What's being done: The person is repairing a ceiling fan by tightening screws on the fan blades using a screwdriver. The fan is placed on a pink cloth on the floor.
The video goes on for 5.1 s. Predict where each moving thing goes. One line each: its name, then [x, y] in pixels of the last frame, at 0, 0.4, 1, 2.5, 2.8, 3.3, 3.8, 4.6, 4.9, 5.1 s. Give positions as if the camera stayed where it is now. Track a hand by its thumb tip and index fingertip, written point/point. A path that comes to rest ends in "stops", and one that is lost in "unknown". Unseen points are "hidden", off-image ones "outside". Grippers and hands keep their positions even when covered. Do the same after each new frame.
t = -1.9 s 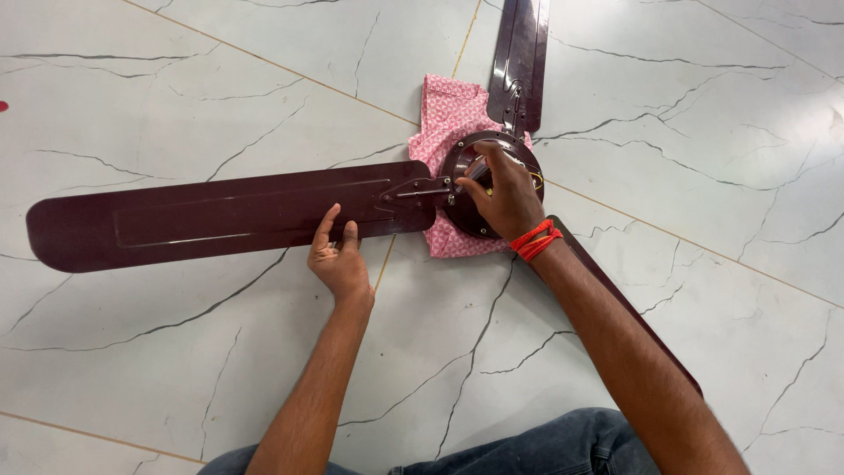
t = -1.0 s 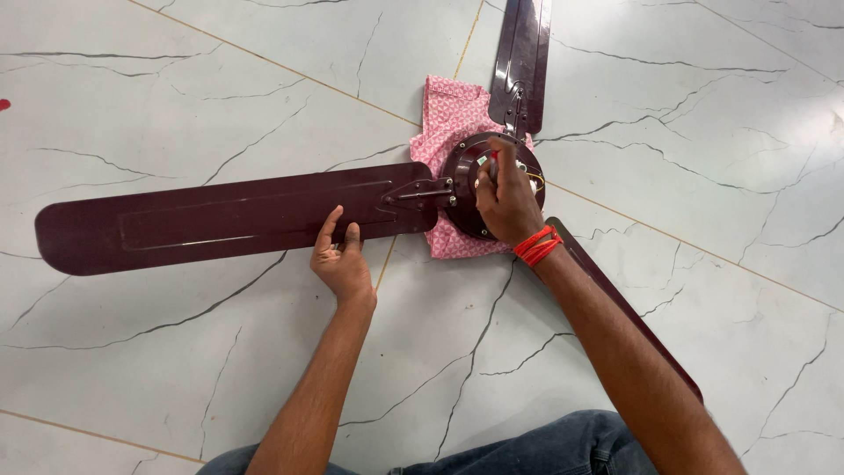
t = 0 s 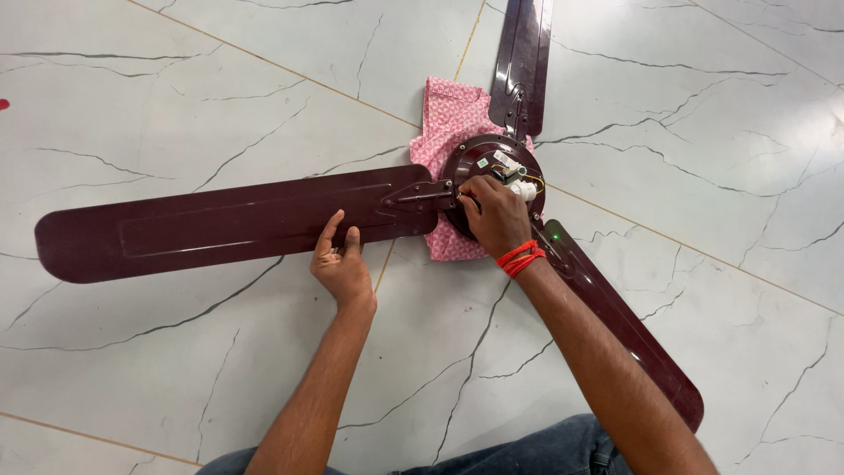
clear screwdriver with red cap: [470, 199] [462, 204] [463, 201] [479, 190] [475, 192] [468, 183] [472, 186] [473, 188] [472, 189] [474, 181]
right hand: [461, 196]/[465, 190] [454, 203]/[458, 198] [448, 204]/[457, 194] [478, 182]/[484, 174] [470, 185]/[478, 175] [461, 188]/[466, 154] [456, 189]/[467, 161] [458, 196]/[475, 159] [456, 196]/[473, 160] [465, 191]/[476, 151]

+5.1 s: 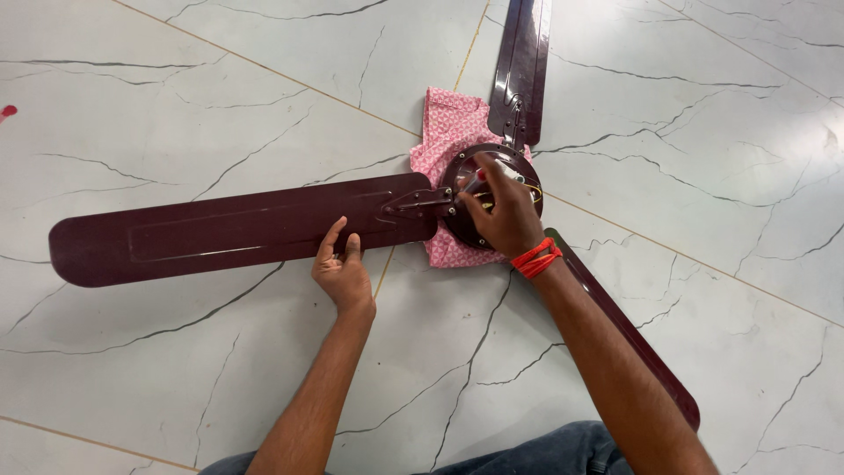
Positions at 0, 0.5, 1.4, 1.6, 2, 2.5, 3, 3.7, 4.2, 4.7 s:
maroon three-blade ceiling fan: [491, 195] [491, 198] [492, 198] [490, 197] [490, 198] [488, 199] [488, 200] [475, 203] stops
clear screwdriver with red cap: [472, 185] [474, 174] [463, 170] [464, 170] [465, 172] [458, 169] [471, 176] [578, 232] [552, 227] [540, 229]
left hand: [358, 236]/[349, 221] [358, 235]/[349, 220] [360, 236]/[350, 222] [358, 238]/[349, 223] [358, 238]/[345, 221] [356, 240]/[344, 223] [355, 241]/[341, 224] [345, 252]/[330, 233] [394, 262]/[397, 249] [411, 289]/[416, 252]
right hand: [463, 195]/[475, 156] [464, 183]/[480, 141] [453, 174]/[465, 140] [455, 175]/[463, 145] [443, 175]/[461, 150] [441, 175]/[455, 156] [454, 179]/[478, 152] [575, 230]/[622, 211] [542, 231]/[577, 204] [534, 236]/[559, 202]

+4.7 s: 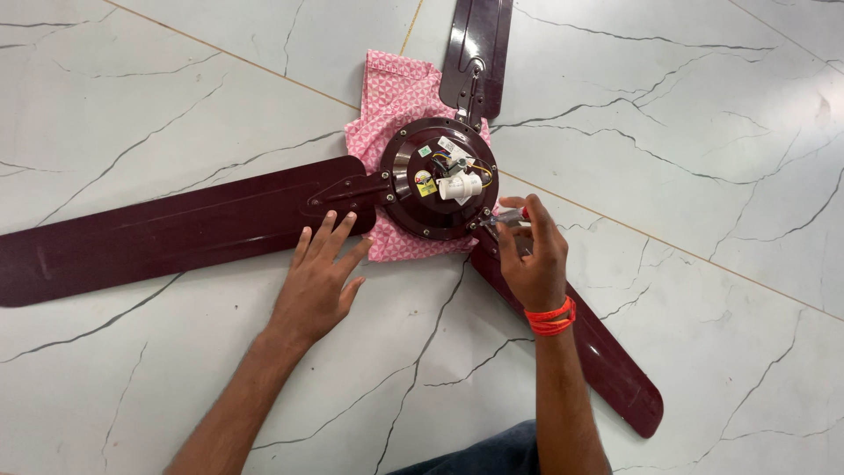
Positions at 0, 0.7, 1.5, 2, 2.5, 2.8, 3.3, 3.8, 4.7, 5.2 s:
maroon three-blade ceiling fan: [439, 178] [439, 178] [439, 178] [439, 178] [439, 178] [443, 167] [447, 176] [448, 184] [440, 205] [433, 206]
clear screwdriver with red cap: [508, 218] [511, 222] [517, 213] [549, 199] [530, 192] [518, 143] [511, 136] [529, 139] [531, 154] [534, 153]
left hand: [364, 281]/[369, 239] [368, 280]/[371, 250] [368, 281]/[373, 252] [373, 280]/[378, 248] [378, 266]/[389, 227] [382, 190]/[392, 154] [423, 132]/[420, 126] [421, 142]/[418, 130] [465, 97]/[440, 91] [522, 101]/[467, 37]
right hand: [501, 224]/[529, 188] [488, 218]/[533, 207] [519, 216]/[556, 196] [543, 207]/[555, 200] [519, 217]/[517, 193] [506, 169]/[510, 156] [510, 151]/[512, 142] [531, 158]/[528, 149] [513, 182]/[525, 165] [514, 178]/[526, 163]

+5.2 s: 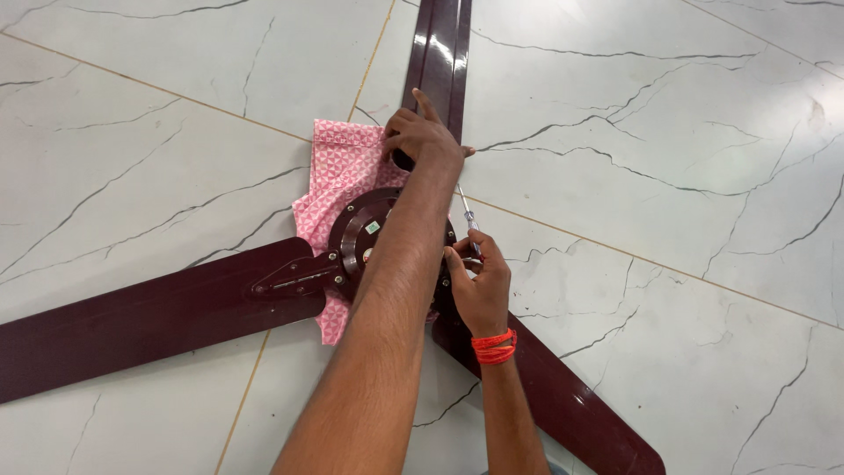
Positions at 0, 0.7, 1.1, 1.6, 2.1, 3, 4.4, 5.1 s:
clear screwdriver with red cap: [471, 222] [473, 222] [473, 220] [472, 221] [474, 219] [453, 196] [453, 202] [421, 165]
left hand: [473, 152]/[411, 91] [466, 147]/[404, 78] [461, 163]/[399, 94] [460, 163]/[401, 93] [458, 151]/[396, 84] [397, 339]/[372, 294] stops
right hand: [450, 249]/[463, 231] [449, 248]/[464, 231] [451, 249]/[465, 232] [450, 248]/[464, 232] [457, 247]/[469, 231] [449, 200]/[440, 193] [445, 199]/[443, 194] [419, 166]/[411, 154]

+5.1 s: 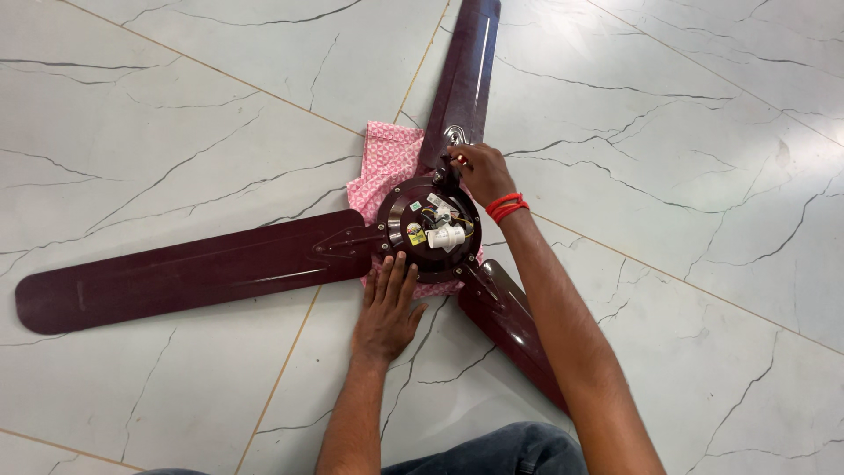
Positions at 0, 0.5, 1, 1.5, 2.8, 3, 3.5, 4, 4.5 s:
clear screwdriver with red cap: [458, 161] [467, 164] [464, 187] [474, 179] [483, 179] stops
right hand: [456, 162]/[451, 151] [460, 168]/[461, 163] [454, 186]/[458, 186] [458, 181]/[466, 179] [460, 182]/[470, 183] [461, 180]/[465, 181] [463, 177]/[468, 177] stops

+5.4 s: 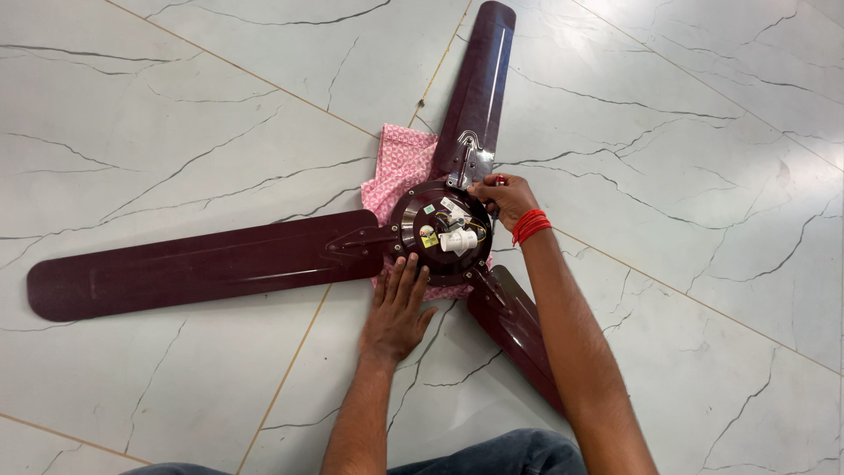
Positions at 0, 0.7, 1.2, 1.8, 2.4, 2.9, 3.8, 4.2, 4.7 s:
clear screwdriver with red cap: [494, 182] [490, 182] [492, 183] [489, 185] [494, 186] [497, 185] [520, 204] stops
small metal screw: [421, 103] [421, 103] [421, 103] [421, 103] [421, 103] [421, 103] [421, 103] [426, 100] [442, 113]
right hand: [472, 188]/[484, 181] [474, 189]/[485, 181] [475, 189]/[489, 184] [471, 186]/[486, 185] [469, 190]/[485, 187] [479, 186]/[488, 183] [518, 195]/[521, 205] stops

